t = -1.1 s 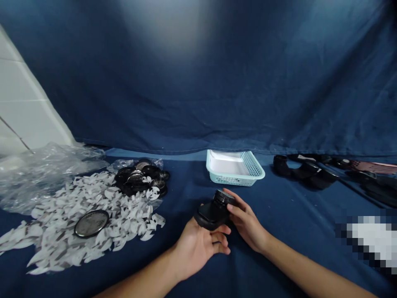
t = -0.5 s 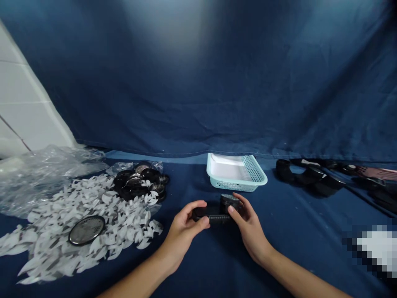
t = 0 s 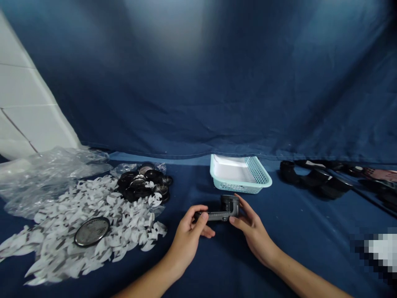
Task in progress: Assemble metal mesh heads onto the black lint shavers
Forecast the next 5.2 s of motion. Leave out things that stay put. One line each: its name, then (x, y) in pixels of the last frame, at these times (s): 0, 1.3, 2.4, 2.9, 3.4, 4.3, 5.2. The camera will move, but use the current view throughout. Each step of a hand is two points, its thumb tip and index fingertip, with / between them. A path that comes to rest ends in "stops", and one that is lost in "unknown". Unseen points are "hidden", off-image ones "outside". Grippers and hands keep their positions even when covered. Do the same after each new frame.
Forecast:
black lint shaver: (220, 213) (224, 211) (223, 225) (223, 226) (222, 227) (223, 227) (226, 224)
left hand: (208, 211)/(208, 209) (216, 223)/(213, 210) (236, 279)/(230, 231) (239, 281)/(230, 230) (238, 285)/(229, 229) (238, 286)/(228, 231) (236, 271)/(226, 229)
right hand: (232, 216)/(234, 194) (241, 207)/(240, 193) (228, 242)/(228, 198) (229, 239)/(229, 201) (228, 238)/(228, 201) (229, 239)/(228, 201) (232, 233)/(232, 198)

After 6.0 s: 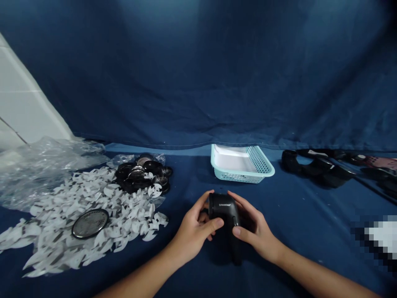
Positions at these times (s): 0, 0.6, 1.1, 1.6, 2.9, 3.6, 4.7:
black lint shaver: (230, 220) (229, 220) (230, 221) (230, 222) (238, 218) (237, 218) (245, 213)
left hand: (223, 219)/(212, 193) (222, 219)/(211, 193) (221, 218)/(211, 193) (218, 213)/(212, 197) (212, 209)/(214, 201) (210, 207)/(214, 202) (215, 211)/(215, 202)
right hand: (233, 229)/(228, 194) (232, 229)/(228, 193) (232, 227)/(228, 193) (232, 224)/(227, 194) (240, 203)/(227, 193) (238, 208)/(228, 194) (244, 193)/(230, 216)

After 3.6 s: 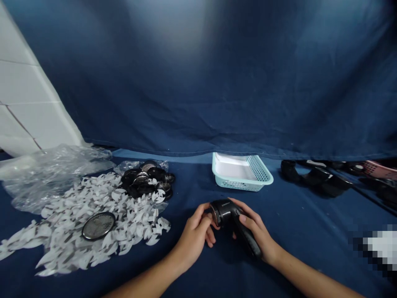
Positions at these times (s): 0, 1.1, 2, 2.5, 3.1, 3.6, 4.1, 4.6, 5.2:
black lint shaver: (237, 223) (245, 220) (231, 216) (232, 218) (246, 223) (233, 237) (233, 242) (227, 239) (227, 239)
small white plastic blade piece: hidden hidden hidden hidden hidden hidden (168, 202) (160, 201) (133, 211)
left hand: (212, 213)/(215, 208) (217, 216)/(217, 208) (218, 216)/(207, 197) (220, 220)/(208, 197) (176, 194)/(176, 182) (154, 204)/(164, 193) (163, 203)/(170, 200) (153, 210)/(160, 205) (133, 220)/(142, 199)
right hand: (238, 214)/(229, 201) (244, 200)/(231, 223) (239, 196)/(223, 202) (240, 204)/(227, 203) (245, 203)/(226, 211) (226, 234)/(223, 213) (228, 225)/(225, 205) (199, 202)/(197, 195) (165, 197)/(164, 187)

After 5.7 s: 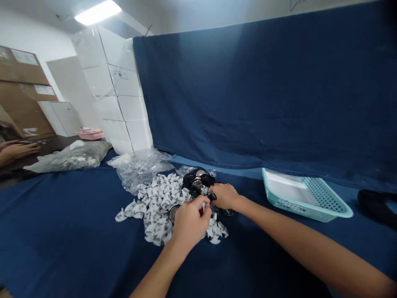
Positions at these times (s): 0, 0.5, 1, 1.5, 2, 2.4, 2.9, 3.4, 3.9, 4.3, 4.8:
black-rimmed metal mesh head: hidden hidden hidden hidden hidden hidden (186, 180) (193, 170) (196, 169) (196, 171) (203, 164)
left hand: (206, 206)/(210, 206) (216, 206)/(206, 182) (211, 203)/(212, 202) (219, 215)/(215, 211) (212, 205)/(203, 182) (233, 226)/(226, 218) (215, 211)/(214, 216) (218, 214)/(217, 219) (217, 213)/(217, 218) (214, 212)/(213, 219) (216, 213)/(217, 219)
right hand: (209, 199)/(210, 194) (207, 186)/(204, 190) (196, 186)/(194, 177) (196, 189)/(195, 183) (197, 190)/(195, 186) (191, 180)/(190, 174) (186, 181)/(187, 177) (196, 174)/(197, 172) (195, 171)/(196, 167) (194, 175)/(196, 172) (200, 170)/(201, 165)

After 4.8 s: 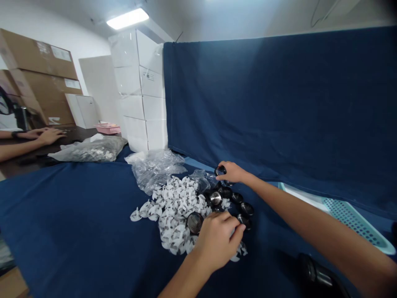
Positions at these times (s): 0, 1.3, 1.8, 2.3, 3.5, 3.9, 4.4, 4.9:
black lint shaver: (319, 278) (319, 278) (319, 278) (319, 278) outside (378, 286) outside outside
black-rimmed metal mesh head: (221, 171) (217, 186) (226, 190) (239, 207) (351, 265) (341, 260) (344, 267) (341, 267)
left hand: (242, 226)/(241, 232) (249, 235)/(247, 241) (251, 235)/(248, 243) (249, 232)/(246, 243) (310, 242)/(335, 287) (323, 252)/(320, 271) (308, 254)/(322, 290) (322, 260)/(323, 282)
right hand: (218, 176)/(218, 171) (215, 190)/(212, 184) (227, 200)/(220, 188) (238, 200)/(235, 204) (348, 296)/(332, 240) (340, 277)/(322, 237) (343, 287)/(324, 245) (339, 290)/(325, 246)

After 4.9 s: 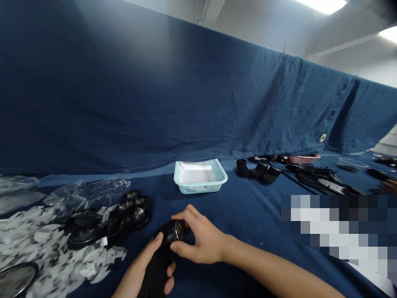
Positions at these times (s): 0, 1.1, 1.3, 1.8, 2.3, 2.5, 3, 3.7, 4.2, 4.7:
black lint shaver: (159, 261) (151, 270) (150, 271) (150, 277) (142, 267) (140, 271) (139, 276) (144, 276) (143, 273) (150, 268)
black-rimmed metal mesh head: (179, 230) hidden hidden hidden (157, 220) (158, 224) (158, 227) (161, 229) (160, 228) (164, 225)
left hand: (167, 234)/(173, 250) (157, 240)/(161, 238) (158, 240)/(161, 242) (154, 236)/(162, 246) (143, 231)/(159, 237) (144, 232)/(161, 238) (145, 234)/(163, 241) (149, 234)/(167, 240) (150, 234)/(166, 238) (155, 235)/(162, 231)
right hand: (173, 253)/(171, 219) (163, 219)/(164, 223) (163, 219)/(164, 222) (161, 222)/(161, 222) (151, 234)/(148, 217) (156, 243)/(144, 222) (155, 242)/(149, 221) (161, 240)/(155, 224) (161, 243)/(152, 220) (161, 237)/(162, 225)

